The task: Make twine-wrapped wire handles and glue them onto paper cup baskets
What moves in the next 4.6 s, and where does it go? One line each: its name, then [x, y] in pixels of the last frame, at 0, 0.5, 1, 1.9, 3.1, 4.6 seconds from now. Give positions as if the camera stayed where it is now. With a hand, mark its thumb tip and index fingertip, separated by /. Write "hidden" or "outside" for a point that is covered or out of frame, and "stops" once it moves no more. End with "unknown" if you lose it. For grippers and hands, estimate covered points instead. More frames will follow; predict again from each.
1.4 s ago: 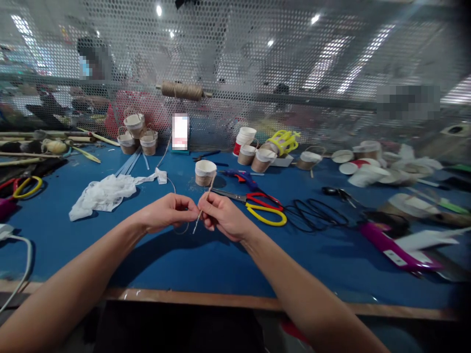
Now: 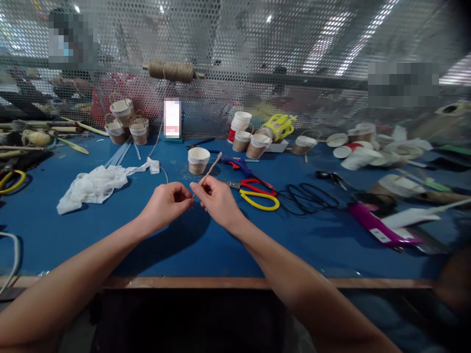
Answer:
twine-wrapped wire: [205, 177] [204, 177] [204, 179] [201, 188] [202, 186] [202, 183]

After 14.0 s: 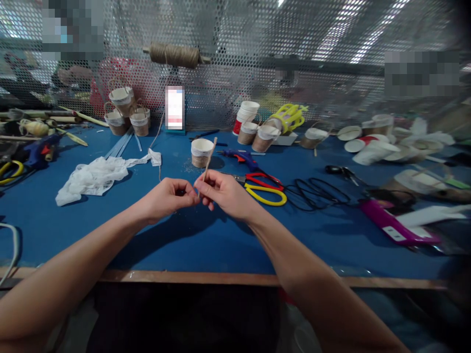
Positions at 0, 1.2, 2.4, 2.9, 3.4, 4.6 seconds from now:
twine-wrapped wire: [206, 171] [210, 170] [208, 168] [193, 159] [196, 150] [208, 164]
left hand: [201, 200]/[194, 203] [202, 199]/[190, 201] [200, 201]/[194, 201] [195, 185]/[188, 189] [196, 186]/[188, 190] [199, 192]/[191, 198]

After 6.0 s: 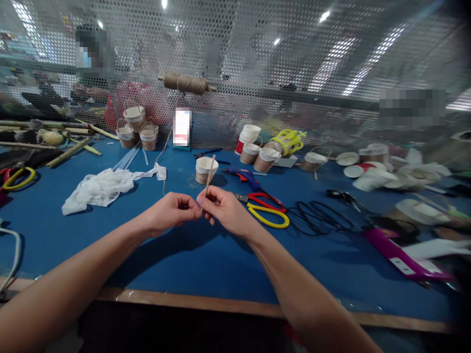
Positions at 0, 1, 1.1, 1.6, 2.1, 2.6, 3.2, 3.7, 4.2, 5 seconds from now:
twine-wrapped wire: [208, 184] [209, 184] [210, 186] [212, 184] [213, 184] [209, 186] [205, 175] [192, 172] [182, 172] [175, 167]
left hand: [203, 214]/[196, 217] [204, 212]/[196, 216] [205, 213]/[197, 217] [201, 213]/[196, 218] [203, 213]/[195, 217] [202, 213]/[195, 219] [205, 205]/[199, 211] [199, 193]/[197, 197] [196, 190]/[193, 200] [192, 190]/[187, 195]
right hand: [197, 197]/[201, 205] [195, 198]/[202, 206] [195, 200]/[201, 207] [197, 199]/[204, 207] [196, 199]/[203, 205] [194, 201]/[204, 209] [199, 195]/[197, 196] [196, 198]/[198, 204] [193, 198]/[197, 204] [241, 163]/[240, 167]

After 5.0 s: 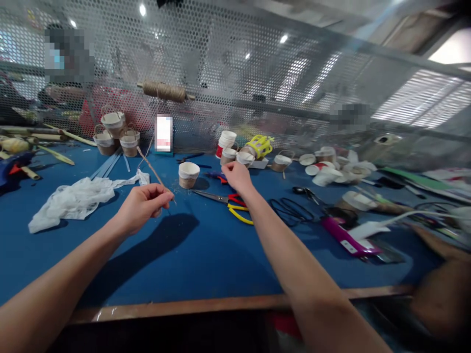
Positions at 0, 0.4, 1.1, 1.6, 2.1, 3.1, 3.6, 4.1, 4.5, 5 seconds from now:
blue hot glue gun: [221, 177] [222, 174] [200, 195] [201, 196] [201, 197] [201, 198] [201, 198] [200, 198] [213, 178] [230, 168]
left hand: [174, 195]/[170, 201] [169, 188]/[164, 195] [168, 188]/[163, 194] [168, 189]/[165, 196] [169, 190]/[165, 196] [169, 189]/[166, 195] [167, 187]/[162, 193] [167, 186]/[161, 192] [167, 187]/[161, 192] [173, 195]/[168, 201]
right hand: [220, 167]/[219, 171] [223, 177]/[226, 173] [201, 210]/[204, 212] [203, 211]/[211, 218] [202, 213]/[211, 220] [203, 212]/[211, 221] [202, 212]/[213, 221] [203, 212]/[210, 220] [219, 188]/[223, 192] [227, 170]/[229, 175]

